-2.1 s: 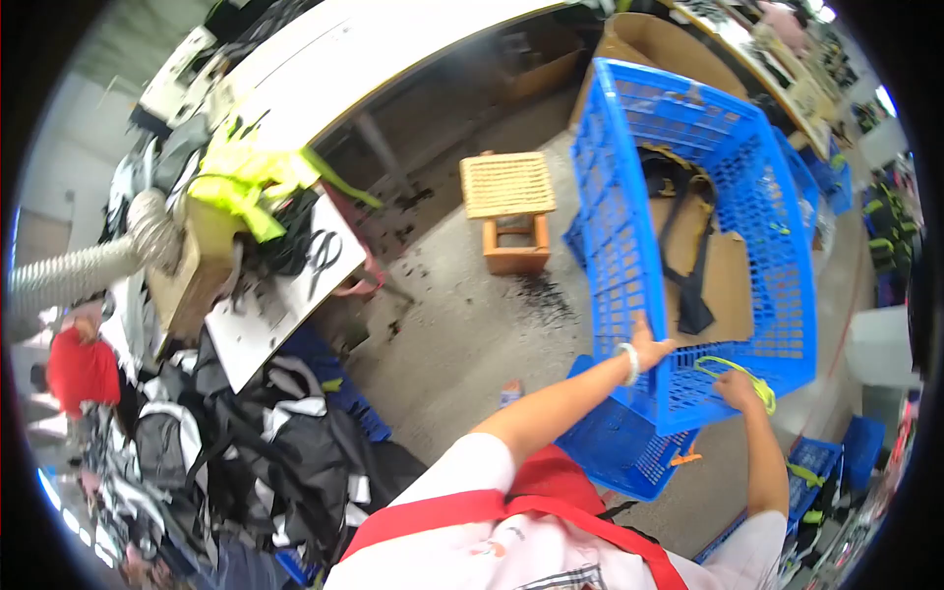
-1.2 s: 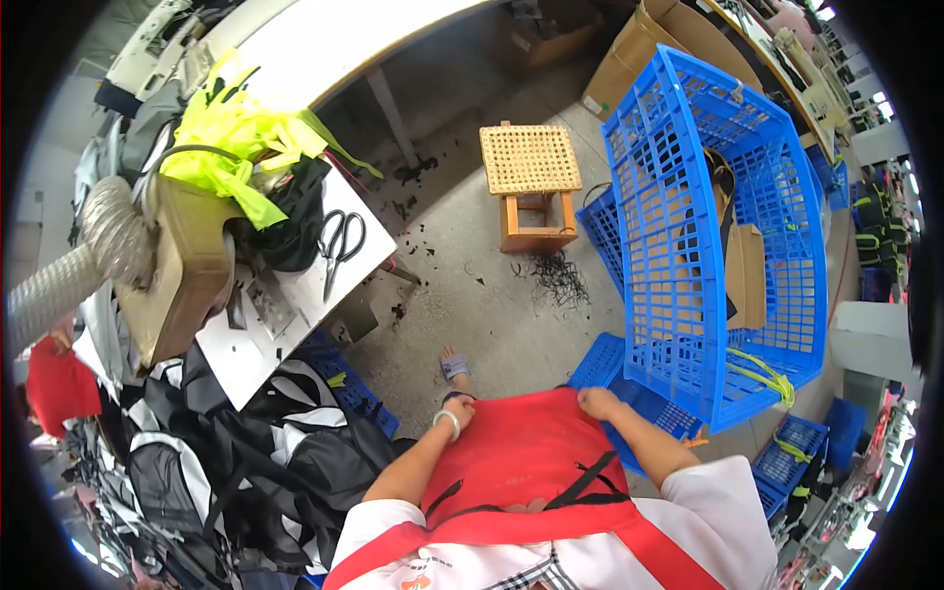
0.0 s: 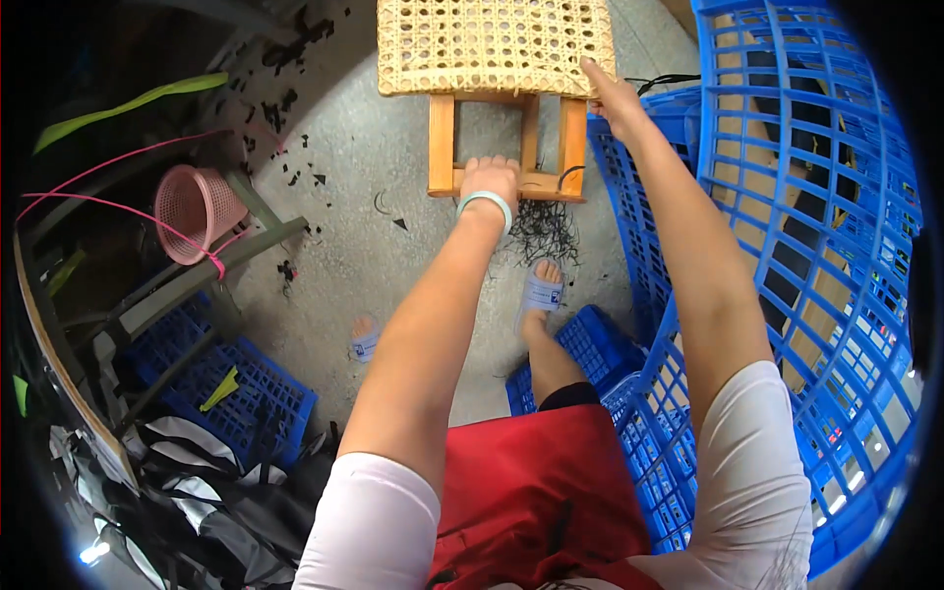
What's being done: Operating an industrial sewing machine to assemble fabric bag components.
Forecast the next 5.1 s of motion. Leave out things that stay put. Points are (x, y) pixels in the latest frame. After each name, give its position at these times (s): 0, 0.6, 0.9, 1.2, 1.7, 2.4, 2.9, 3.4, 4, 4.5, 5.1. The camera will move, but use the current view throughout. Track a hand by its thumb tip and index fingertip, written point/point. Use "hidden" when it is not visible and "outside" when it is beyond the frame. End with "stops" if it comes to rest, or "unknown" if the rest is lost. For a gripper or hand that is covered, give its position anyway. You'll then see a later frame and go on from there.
large blue crate with cardboard liner: (804, 251) (804, 251) (804, 251) (804, 251) (804, 251) (804, 251) (804, 251) (788, 283) (795, 278) (794, 282) (783, 290)
woven rattan seat mat: (494, 37) hidden (263, 374) (329, 358) (309, 367) (397, 419) (387, 451) (412, 420) (452, 408) hidden hidden
wooden stool: (506, 140) (439, 336) (406, 431) (277, 272) (336, 316) (399, 357) (392, 407) (370, 412) (402, 390) (389, 380) hidden
left hand: (507, 194)/(510, 171) (448, 400)/(434, 360) (344, 401)/(350, 370) (267, 388)/(303, 360) (338, 422)/(338, 400) (385, 453)/(375, 436) (355, 479)/(310, 454) (382, 444)/(358, 410) (413, 418)/(415, 405) (410, 411)/(406, 407) (717, 454)/(677, 312)
right hand: (577, 66)/(581, 75) (609, 122)/(581, 91) (545, 333)/(536, 288) (474, 341)/(473, 315) (368, 347)/(372, 302) (460, 444)/(477, 415) (485, 491)/(493, 466) (795, 491)/(836, 471) (798, 470)/(826, 452) (800, 476)/(823, 465) (713, 519)/(727, 505)

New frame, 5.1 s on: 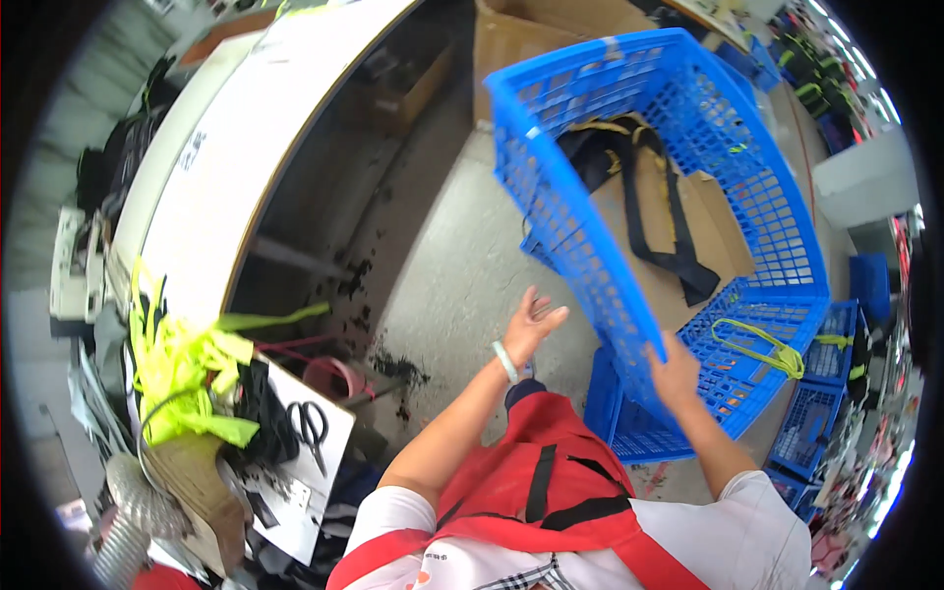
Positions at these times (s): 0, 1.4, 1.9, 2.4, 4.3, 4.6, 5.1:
large blue crate with cardboard liner: (664, 229) (450, 311) (464, 322) (456, 323) (484, 329) (487, 316) (469, 314)
empty blue crate with orange tie: (627, 420) (627, 420) (627, 420) (627, 420) (656, 404) (655, 402) (708, 447)
left hand: (561, 308)/(533, 287) (338, 416)/(327, 399) (367, 347)/(358, 345) (369, 347)/(350, 345) (401, 415)/(392, 406) (416, 418)/(411, 416) (456, 448)/(454, 438)
right hand: (650, 349)/(658, 339) (679, 407)/(678, 396) (648, 365)/(646, 369) (628, 355)/(626, 359) (610, 427)/(622, 419) (613, 400)/(614, 405) (759, 439)/(755, 449)

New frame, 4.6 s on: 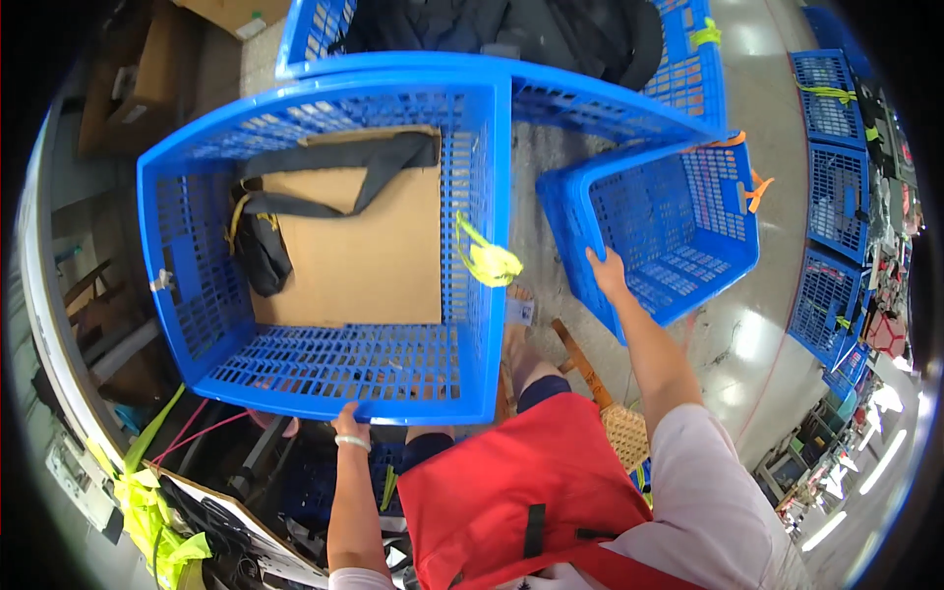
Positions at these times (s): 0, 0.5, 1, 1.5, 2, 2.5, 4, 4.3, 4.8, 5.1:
large blue crate with cardboard liner: (336, 243) (315, 256) stops
empty blue crate with orange tie: (653, 233) (768, 314) hidden hidden outside outside outside (395, 142) stops
left hand: (353, 401)/(348, 399) (407, 420)/(402, 405) (433, 405)/(428, 389) (373, 456)/(365, 443) (468, 439)/(463, 427) (467, 436)/(458, 424) (509, 419)/(502, 410) (509, 431)/(506, 420) (443, 489)/(444, 479) (448, 521)/(441, 513)
right hand: (590, 251)/(595, 256) (836, 283)/(830, 295) unknown

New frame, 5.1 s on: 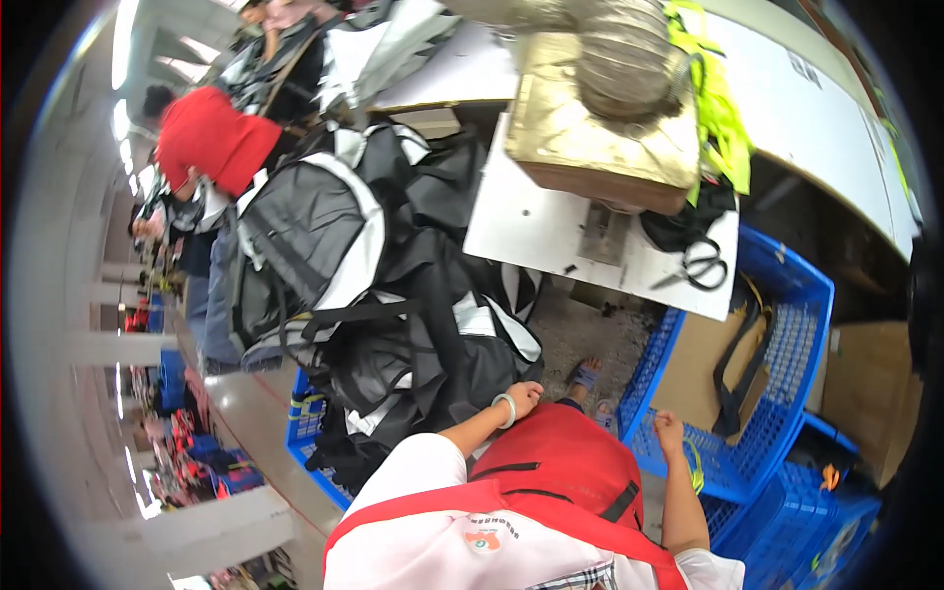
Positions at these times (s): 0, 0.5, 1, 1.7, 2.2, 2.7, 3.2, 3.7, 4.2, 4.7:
woven rattan seat mat: hidden hidden hidden (533, 518) (545, 504) (561, 492) (553, 497) (564, 484) hidden hidden
wooden stool: hidden hidden hidden (565, 480) (576, 471) (584, 457) (576, 459) (590, 435) hidden hidden
left hand: (534, 392)/(540, 386) (367, 269)/(350, 243) (378, 293)/(352, 270) (349, 273)/(321, 253) (344, 270)/(313, 249) (342, 275)/(312, 254) (351, 275)/(319, 257) (350, 274)/(326, 256) (366, 277)/(343, 262) (374, 274)/(352, 258)
right hand: (655, 419)/(654, 416) (632, 444)/(635, 448) (605, 414)/(604, 414) (531, 494)/(561, 474) (544, 488)/(564, 473) (533, 448)/(538, 441) (565, 491)/(570, 467) (556, 462)/(557, 441) (667, 369)/(667, 357) (709, 279)/(723, 273)

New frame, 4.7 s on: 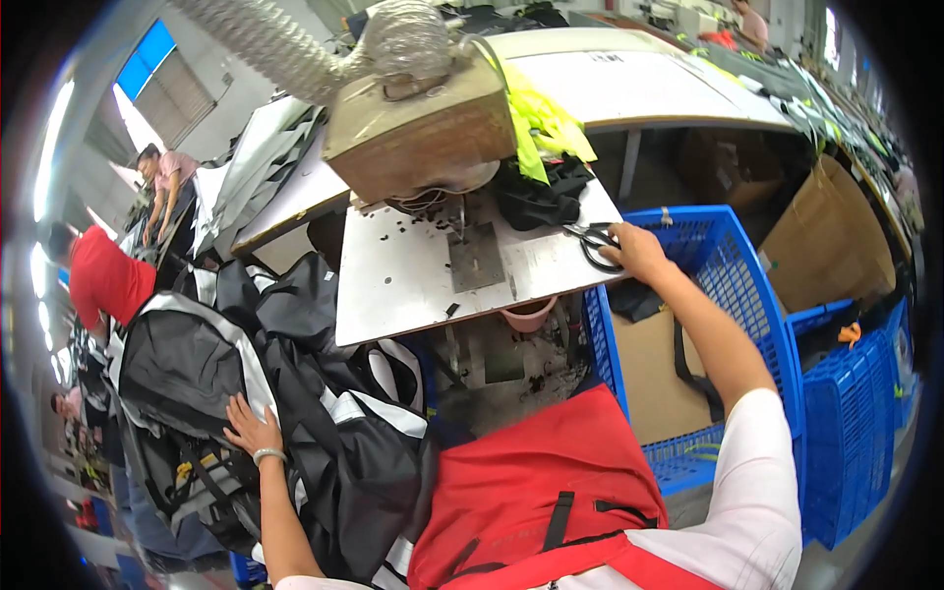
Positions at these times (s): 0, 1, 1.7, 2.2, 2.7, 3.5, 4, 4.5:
black-handled scissors: (596, 243) (601, 249) (583, 212) (580, 198) (583, 194) (580, 216) (515, 316) (445, 287)
left hand: (263, 412)/(236, 396) (270, 415)/(243, 397) (269, 415)/(243, 397) (269, 417)/(243, 399) (268, 417)/(243, 401) (264, 414)/(249, 389) (519, 305)/(526, 296) (434, 275)/(444, 274)
right hand: (601, 250)/(611, 237) (629, 269)/(641, 259) (594, 226)/(608, 224) (586, 211)/(601, 205) (534, 209)/(528, 201) (590, 222)/(590, 205) (553, 312)/(555, 285) (541, 157)/(539, 153)

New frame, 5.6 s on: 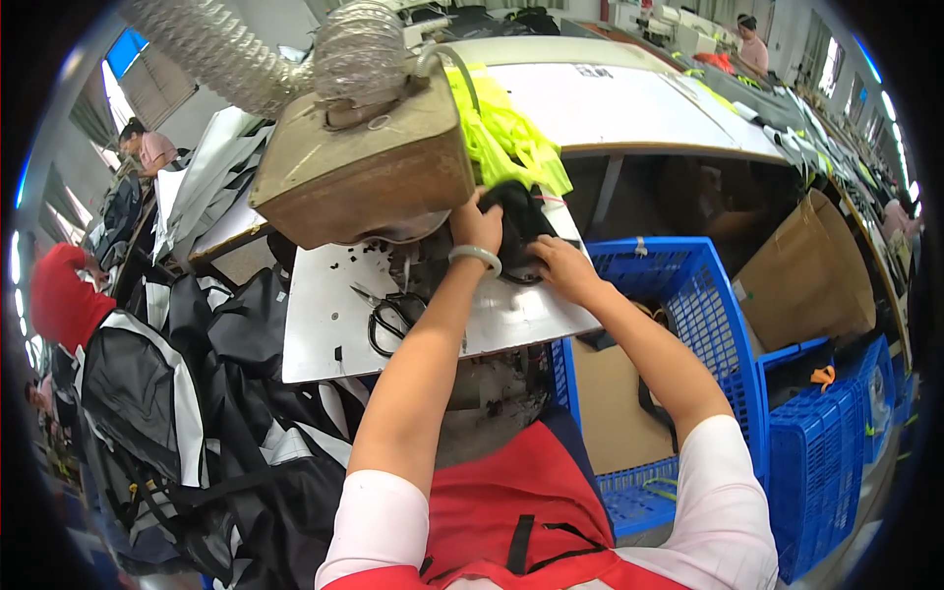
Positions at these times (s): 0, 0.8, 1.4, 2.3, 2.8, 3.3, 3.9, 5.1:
black-handled scissors: (391, 316) (391, 316) (391, 316) (391, 316) (402, 330) (538, 243) stops
black-handled scissors: (522, 271) (559, 282) hidden hidden hidden hidden hidden hidden
black cloth: (513, 221) (557, 233) (506, 237) (505, 227) stops
left hand: (501, 208)/(490, 194) (516, 223)/(509, 204) (541, 275)/(529, 236) (460, 379)/(462, 364) (502, 478)/(507, 472) (494, 476)/(497, 470) (490, 471)/(493, 464) (160, 533)/(160, 530)
right hand: (533, 271)/(530, 249) (571, 290)/(583, 282) (544, 235)/(540, 223) (505, 240)/(504, 228) (437, 349)/(436, 321) (556, 270)/(565, 262) (501, 469)/(498, 464) (521, 446)/(519, 443)

